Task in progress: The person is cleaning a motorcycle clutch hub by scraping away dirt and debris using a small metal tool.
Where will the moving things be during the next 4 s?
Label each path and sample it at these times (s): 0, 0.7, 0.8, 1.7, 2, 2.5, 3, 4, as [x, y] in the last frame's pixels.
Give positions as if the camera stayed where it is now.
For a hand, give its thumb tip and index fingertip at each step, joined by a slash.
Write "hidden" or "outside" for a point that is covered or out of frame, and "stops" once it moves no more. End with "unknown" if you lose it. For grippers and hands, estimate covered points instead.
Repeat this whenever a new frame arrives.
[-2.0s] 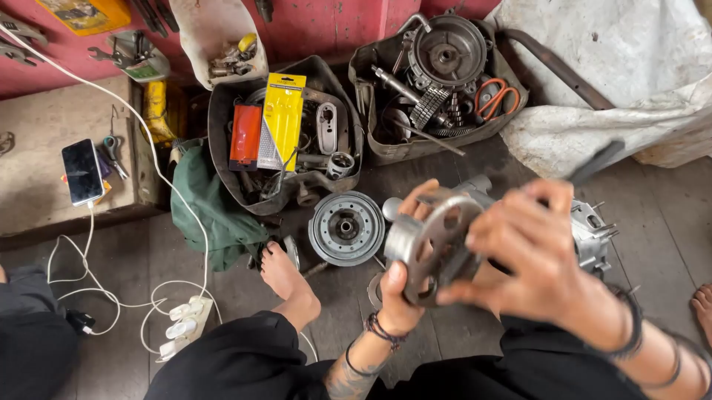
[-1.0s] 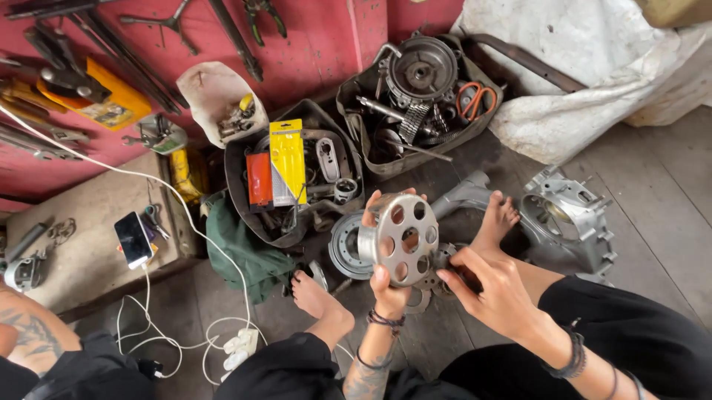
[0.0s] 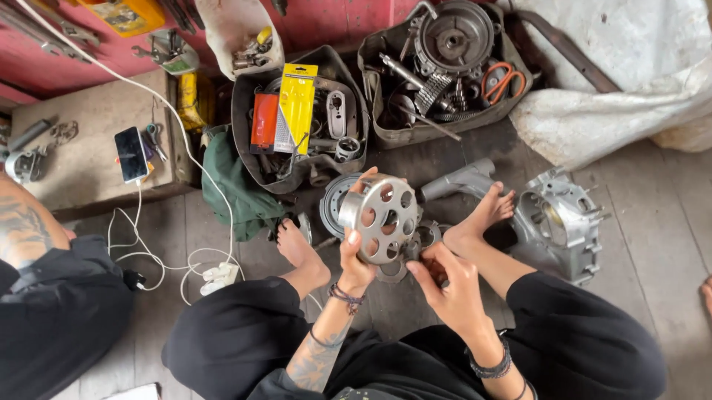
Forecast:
round silver clutch hub with holes: [380, 219] [371, 255] [371, 253] [358, 265] [355, 256] [359, 236] [367, 244] [364, 224]
small dark metal scraping tool: [412, 251] [400, 270] [404, 277] [389, 290] [387, 272] [383, 256] [389, 249] [389, 243]
left hand: [358, 232]/[365, 185] [343, 269]/[374, 200] [345, 269]/[365, 219] [341, 295]/[354, 205] [330, 280]/[356, 201] [327, 239]/[362, 208] [342, 244]/[365, 212] [337, 227]/[360, 182]
right hand: [409, 264]/[424, 273] [402, 283]/[415, 288] [404, 291]/[418, 293] [388, 299]/[396, 308] [384, 286]/[395, 290] [381, 267]/[392, 274] [385, 260]/[396, 273] [384, 258]/[397, 268]

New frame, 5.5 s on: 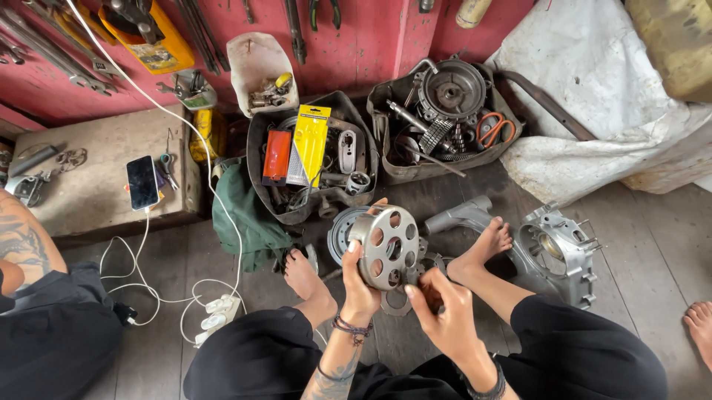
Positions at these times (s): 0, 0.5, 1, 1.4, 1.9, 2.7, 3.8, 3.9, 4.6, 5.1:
round silver clutch hub with holes: [385, 247] [387, 250] [394, 251] [394, 253] [385, 249] [382, 252] [405, 264] [392, 257] [398, 267] [390, 264]
small dark metal scraping tool: [412, 276] [409, 266] [412, 258] [416, 269] [411, 273] [405, 283] [427, 258] [412, 279] [426, 249] [412, 268]
left hand: [358, 240]/[380, 209] [362, 246]/[387, 225] [370, 247]/[393, 210] [368, 246]/[391, 213] [359, 246]/[378, 218] [356, 248]/[377, 223] [383, 260]/[403, 221] [365, 254]/[384, 220] [379, 269]/[394, 221] [365, 265]/[383, 223]
right hand: [408, 288]/[423, 300] [407, 282]/[416, 292] [411, 272]/[421, 282] [415, 284]/[426, 296] [408, 287]/[423, 297] [404, 296]/[417, 305] [425, 272]/[432, 283] [412, 292]/[417, 303] [424, 264]/[427, 275] [411, 283]/[415, 293]

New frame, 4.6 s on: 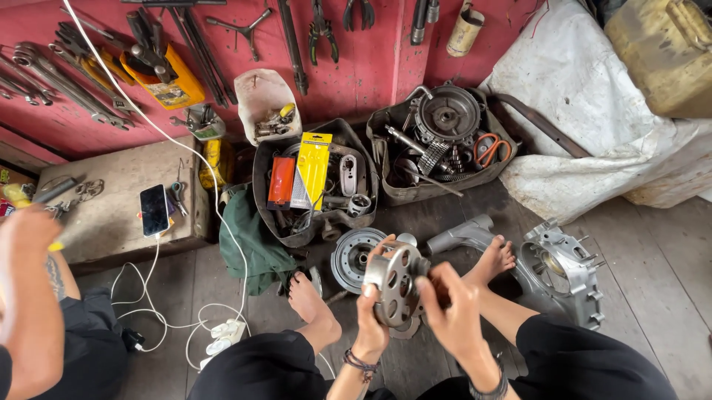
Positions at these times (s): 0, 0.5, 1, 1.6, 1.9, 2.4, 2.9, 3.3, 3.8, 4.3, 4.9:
round silver clutch hub with holes: [393, 286] [385, 282] [379, 288] [386, 286] [375, 283] [379, 283] [391, 285] [400, 293] [388, 286] [378, 282] [397, 290]
small dark metal scraping tool: [421, 268] [408, 286] [403, 301] [407, 304] [401, 315] [402, 303] [417, 285] [428, 279] [412, 296] [407, 305] [427, 267]
left hand: [373, 287]/[389, 241] [360, 284]/[379, 242] [353, 292]/[372, 246] [359, 290]/[375, 250] [346, 292]/[363, 248] [350, 289]/[375, 257] [361, 288]/[390, 263] [376, 295]/[393, 254] [355, 287]/[378, 260] [347, 285]/[369, 258] [372, 289]/[399, 268]
right hand: [419, 283]/[423, 294] [406, 302]/[412, 311] [401, 317]/[411, 329] [407, 320]/[416, 331] [399, 330]/[413, 341] [400, 314]/[416, 329] [414, 300]/[424, 311] [428, 292]/[438, 304] [408, 309]/[421, 323] [404, 316]/[418, 328] [426, 280]/[436, 292]

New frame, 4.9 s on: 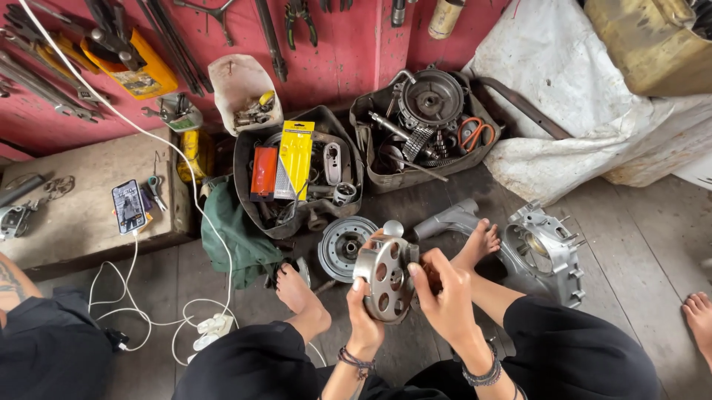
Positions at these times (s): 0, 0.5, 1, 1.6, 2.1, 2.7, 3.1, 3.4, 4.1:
round silver clutch hub with holes: [384, 279] [381, 273] [380, 273] [369, 200] [374, 215] [372, 216] [379, 222] stops
small dark metal scraping tool: [413, 254] [406, 267] [406, 276] [397, 201] [396, 206] [397, 209] [407, 200] [403, 213] [403, 215]
left hand: [358, 279]/[385, 256] [354, 272]/[379, 250] [353, 274]/[368, 239] [332, 179]/[364, 174] [343, 189]/[372, 188] [338, 190]/[366, 208] [353, 202]/[385, 203] [349, 203]/[380, 194] [346, 213]/[376, 203]
right hand: [412, 267]/[422, 279] [405, 280]/[409, 291] [404, 288]/[412, 299] [399, 210]/[404, 222] [396, 218]/[398, 226] [397, 222]/[400, 229] [407, 213]/[413, 220] [403, 225]/[405, 234] [407, 225]/[409, 237]

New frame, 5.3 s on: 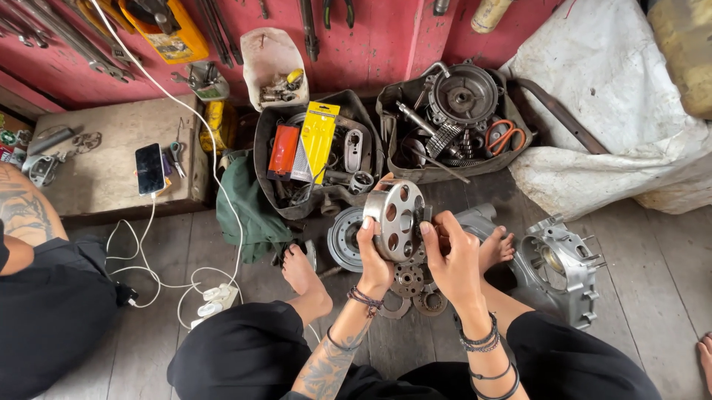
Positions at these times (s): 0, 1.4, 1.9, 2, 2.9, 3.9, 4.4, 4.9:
round silver clutch hub with holes: [395, 220] [394, 221] [396, 223] [396, 224] [401, 221] [391, 223] [376, 230] [376, 233]
small dark metal scraping tool: [425, 213] [427, 222] [429, 224] [426, 230] [425, 238] [422, 225] [398, 255] [398, 247]
left hand: [366, 200]/[399, 193] [365, 223]/[383, 189] [369, 224]/[387, 189] [367, 224]/[387, 189] [369, 193]/[399, 191] [355, 198]/[380, 187] [345, 213]/[367, 209] [343, 207]/[370, 207]
right hand: [429, 223]/[427, 236] [426, 234]/[433, 248] [427, 236]/[435, 250] [426, 242]/[434, 256] [425, 249]/[428, 260] [421, 236]/[424, 247] [396, 267]/[402, 276] [398, 259]/[402, 269]

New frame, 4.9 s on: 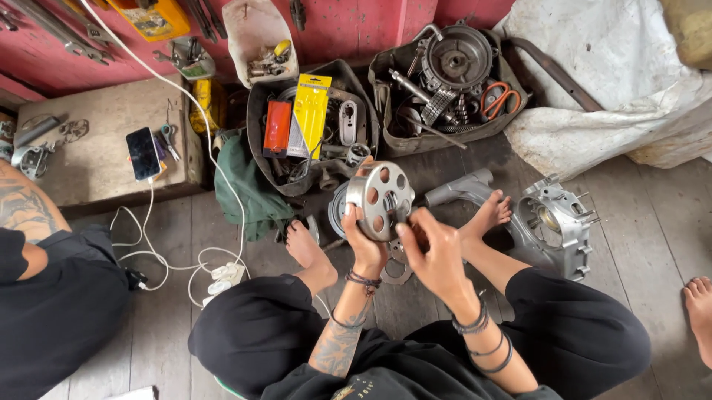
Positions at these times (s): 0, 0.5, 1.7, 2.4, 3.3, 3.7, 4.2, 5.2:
round silver clutch hub with holes: [379, 201] [376, 207] [386, 207] [401, 220] [410, 222] [400, 220] [398, 216] [390, 217]
small dark metal scraping tool: [400, 214] [405, 189] [415, 202] [427, 193] [440, 185] [420, 219] [416, 221] [407, 257]
left hand: [346, 177]/[372, 176] [351, 207]/[372, 164] [358, 207]/[383, 172] [380, 220]/[405, 169] [397, 237]/[410, 176] [386, 233]/[403, 171] [386, 227]/[393, 170] [370, 227]/[378, 174]
right hand: [401, 226]/[406, 235] [407, 201]/[411, 210] [415, 211]/[414, 222] [427, 202]/[428, 212] [439, 197]/[438, 204] [421, 226]/[421, 232] [415, 228]/[415, 236] [406, 265]/[412, 274]

